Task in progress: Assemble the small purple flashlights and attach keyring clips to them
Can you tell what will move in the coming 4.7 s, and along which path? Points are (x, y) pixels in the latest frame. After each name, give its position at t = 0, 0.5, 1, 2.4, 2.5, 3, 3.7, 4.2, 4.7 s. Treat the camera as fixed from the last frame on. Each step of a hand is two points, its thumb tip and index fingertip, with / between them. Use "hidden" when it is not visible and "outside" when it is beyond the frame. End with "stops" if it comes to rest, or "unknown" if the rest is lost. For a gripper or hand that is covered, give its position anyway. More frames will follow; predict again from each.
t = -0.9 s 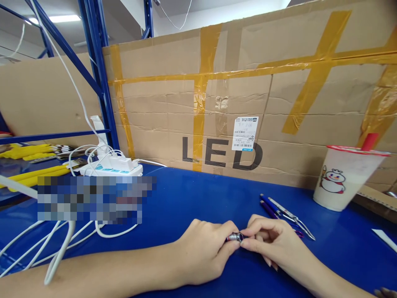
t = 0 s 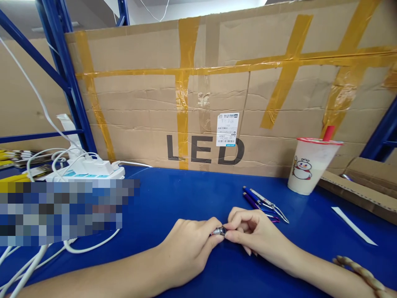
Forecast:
small purple flashlight: (218, 232) (219, 230) (218, 234) (216, 225) (216, 225) (217, 225) (219, 228) (218, 232) (217, 223)
left hand: (219, 233)/(218, 241) (219, 229)/(219, 239) (217, 235)/(218, 240) (217, 226)/(220, 227) (217, 226)/(220, 227) (218, 226)/(221, 228) (219, 229)/(219, 238) (220, 233)/(220, 238) (217, 224)/(218, 233)
right hand: (222, 239)/(228, 237) (222, 236)/(230, 233) (220, 239)/(232, 239) (219, 233)/(225, 229) (219, 232)/(225, 229) (220, 231)/(226, 230) (222, 230)/(224, 228) (221, 233)/(226, 236) (221, 228)/(222, 223)

